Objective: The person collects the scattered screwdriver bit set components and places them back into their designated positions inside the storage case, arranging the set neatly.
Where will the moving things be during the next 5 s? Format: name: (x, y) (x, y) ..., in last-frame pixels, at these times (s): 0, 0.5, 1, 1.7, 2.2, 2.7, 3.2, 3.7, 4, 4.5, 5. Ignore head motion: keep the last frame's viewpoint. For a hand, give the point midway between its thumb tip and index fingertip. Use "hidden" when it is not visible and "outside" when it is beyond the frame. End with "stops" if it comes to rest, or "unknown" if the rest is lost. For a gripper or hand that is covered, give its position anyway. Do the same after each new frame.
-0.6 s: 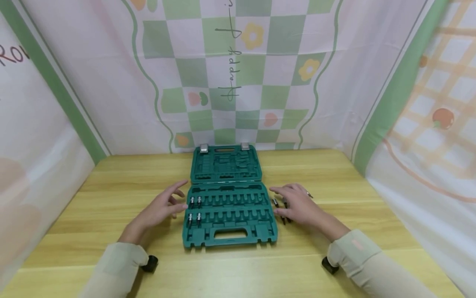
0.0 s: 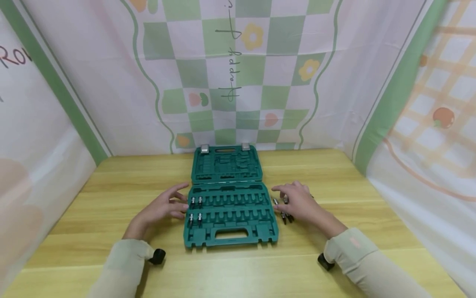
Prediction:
chrome socket with dark bit: (276, 202) (276, 202) (276, 202) (277, 201) (274, 195) (266, 193) (259, 193) (257, 194) stops
right hand: (281, 198) (282, 199) (282, 200) (285, 201) (283, 193) (276, 192) (268, 193) stops

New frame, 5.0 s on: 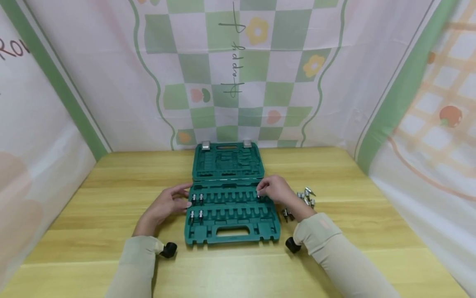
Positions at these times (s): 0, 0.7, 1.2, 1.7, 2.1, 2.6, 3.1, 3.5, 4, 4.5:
right hand: (268, 191) (268, 191) (273, 187) (283, 188) (290, 191) (293, 194) (295, 197) stops

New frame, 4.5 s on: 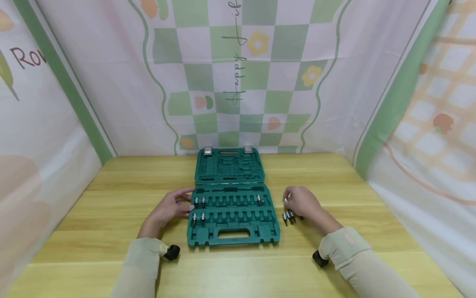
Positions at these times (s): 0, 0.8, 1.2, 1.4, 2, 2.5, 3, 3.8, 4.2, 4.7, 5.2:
chrome socket with dark bit: (286, 200) (276, 195) (265, 196) (263, 196) (258, 197) (253, 197) stops
right hand: (295, 201) (284, 193) (274, 195) (272, 196) (265, 198) (262, 197) (261, 196) (261, 196) (261, 194) (269, 188) (280, 189)

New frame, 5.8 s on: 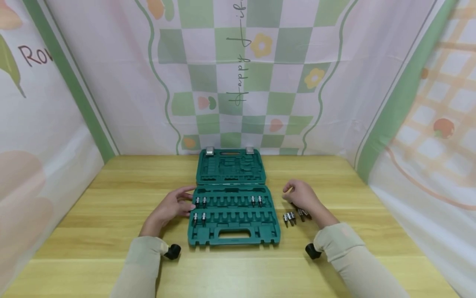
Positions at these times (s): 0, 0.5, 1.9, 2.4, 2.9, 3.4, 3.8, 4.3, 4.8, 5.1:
chrome socket with dark bit: (292, 204) (289, 201) (284, 197) (283, 195) (278, 197) (275, 199) (275, 201) (271, 204) stops
right hand: (293, 193) (297, 199) (293, 194) (291, 193) (286, 194) (283, 198) (284, 199) (281, 202) stops

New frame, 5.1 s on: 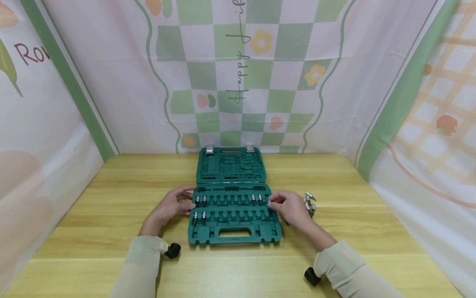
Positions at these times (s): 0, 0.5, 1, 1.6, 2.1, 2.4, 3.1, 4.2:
chrome socket with dark bit: (269, 205) (265, 208) (263, 211) (263, 214) stops
right hand: (278, 203) (274, 206) (272, 208) (271, 211) stops

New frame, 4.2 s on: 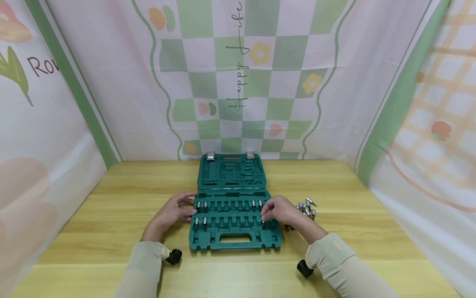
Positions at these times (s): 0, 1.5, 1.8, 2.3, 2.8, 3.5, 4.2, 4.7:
chrome socket with dark bit: hidden (286, 223) (286, 223) (286, 223) (286, 223) (286, 220) (284, 216) (282, 213)
right hand: (273, 217) (280, 207) (284, 208) (291, 214) (294, 220) (294, 220) (293, 213) (290, 209)

